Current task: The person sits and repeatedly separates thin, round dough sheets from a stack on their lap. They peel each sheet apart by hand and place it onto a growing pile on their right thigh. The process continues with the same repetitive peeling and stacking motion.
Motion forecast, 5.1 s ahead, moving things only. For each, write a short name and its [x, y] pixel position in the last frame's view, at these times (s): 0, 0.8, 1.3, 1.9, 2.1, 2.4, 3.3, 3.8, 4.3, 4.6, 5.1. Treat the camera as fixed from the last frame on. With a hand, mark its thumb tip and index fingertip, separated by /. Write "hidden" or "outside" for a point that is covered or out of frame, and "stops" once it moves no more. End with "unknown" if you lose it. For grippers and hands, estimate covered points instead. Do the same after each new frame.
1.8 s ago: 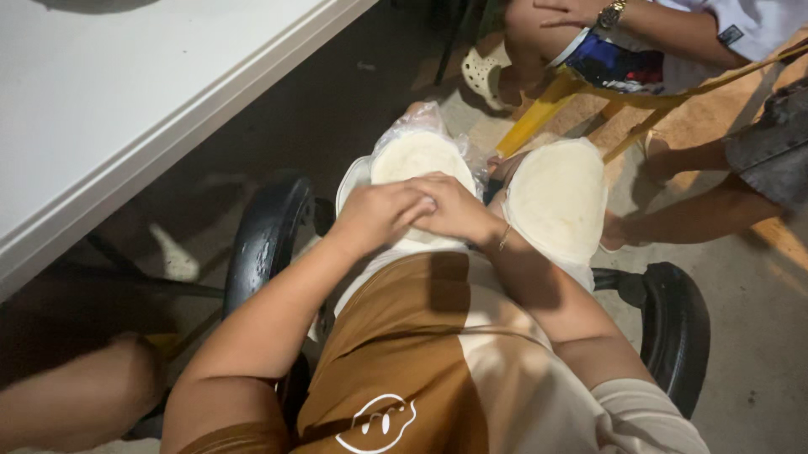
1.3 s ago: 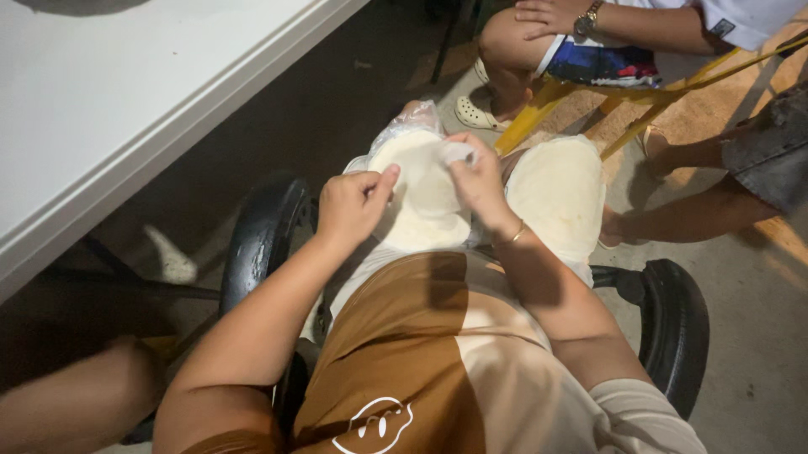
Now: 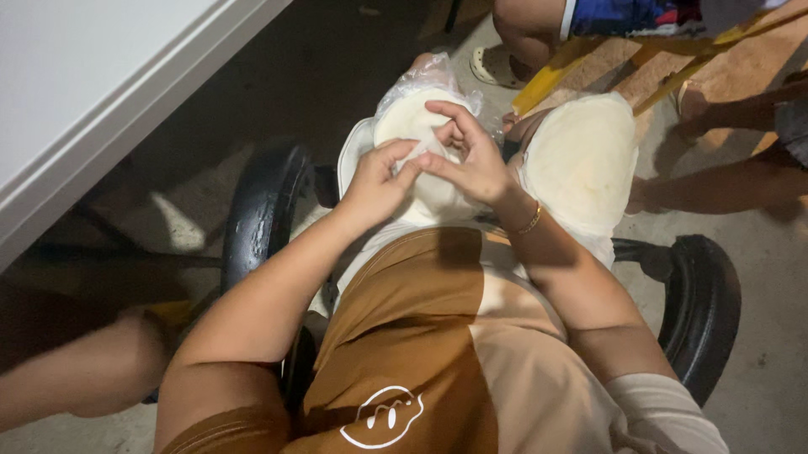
thin round dough sheet: [427, 170] [423, 165] [422, 155] [426, 162] [424, 153] [424, 161] [424, 164] [425, 156] [423, 153] [422, 167] [419, 163]
left hand: [423, 158]/[427, 150] [400, 140]/[402, 129] [391, 126]/[393, 120] [414, 149]/[413, 141] [394, 129]/[396, 124] [410, 141]/[411, 137] [407, 148]/[399, 133] [399, 135]/[379, 107] [415, 150]/[398, 123] [406, 141]/[396, 139] [402, 138]/[402, 135]
right hand: [427, 167]/[426, 120] [440, 138]/[437, 133] [449, 129]/[449, 123] [436, 144]/[434, 138] [454, 124]/[455, 119] [431, 148]/[438, 125] [443, 130]/[440, 124] [456, 119]/[454, 114] [428, 141]/[431, 137] [444, 135]/[444, 127] [438, 139]/[438, 128]

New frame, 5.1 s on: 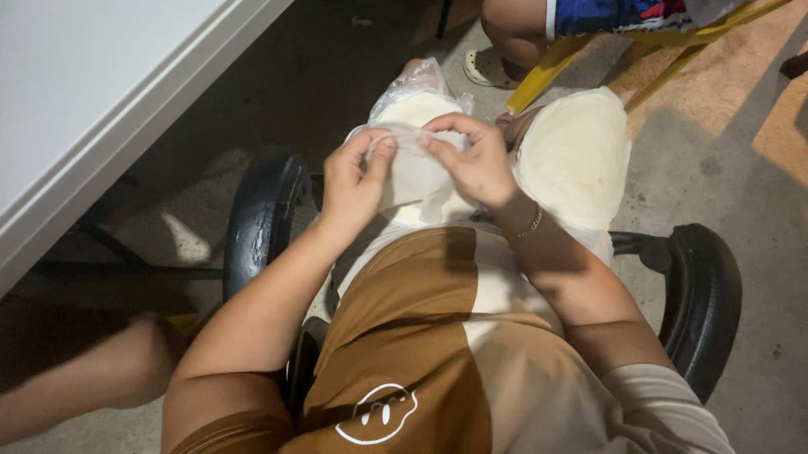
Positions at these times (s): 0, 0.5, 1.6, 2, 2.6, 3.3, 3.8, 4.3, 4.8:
thin round dough sheet: [410, 166] [416, 180] [413, 164] [410, 166] [415, 160] [417, 164] [420, 160] [412, 147] [460, 147]
left hand: [392, 143]/[393, 140] [409, 144]/[402, 142] [396, 144]/[392, 133] [395, 141]/[396, 135] [387, 143]/[392, 127] [391, 145]/[393, 139] [393, 137]/[393, 136] [404, 131]/[394, 128] [363, 105]/[365, 111]
right hand: [428, 143]/[427, 132] [433, 133]/[430, 132] [434, 137]/[434, 128] [421, 141]/[420, 133] [432, 128]/[431, 123] [439, 129]/[439, 121] [416, 141]/[408, 132] [416, 133]/[419, 134] [489, 112]/[491, 110]

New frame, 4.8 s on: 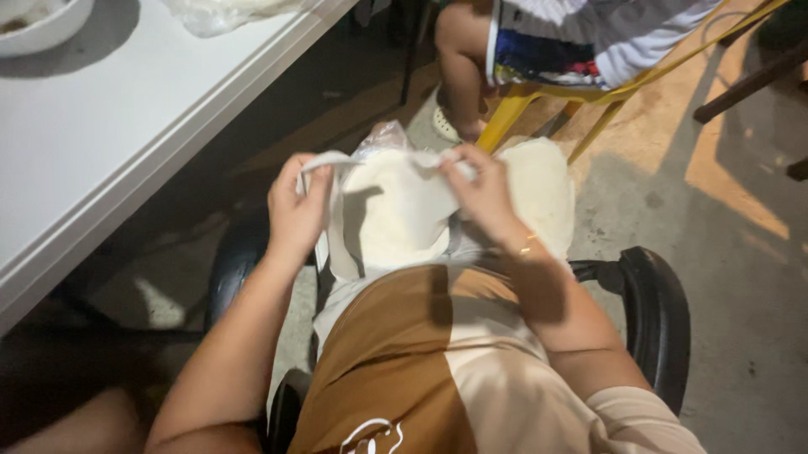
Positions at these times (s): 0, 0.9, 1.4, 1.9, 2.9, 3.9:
thin round dough sheet: [414, 195] [529, 242] [579, 188] [544, 199] [540, 193] [540, 193]
thin round dough sheet: hidden [402, 204] [402, 204] [402, 204] [402, 204] [412, 227]
left hand: [327, 164]/[329, 168] [496, 220]/[504, 200] [550, 146]/[546, 137] [502, 226]/[509, 215] [425, 232]/[412, 199] [402, 184]/[398, 175]
right hand: [441, 161]/[443, 160] [541, 210]/[527, 202] [635, 167]/[651, 139] [563, 240]/[556, 223] [529, 240]/[528, 238] [494, 227]/[490, 222]

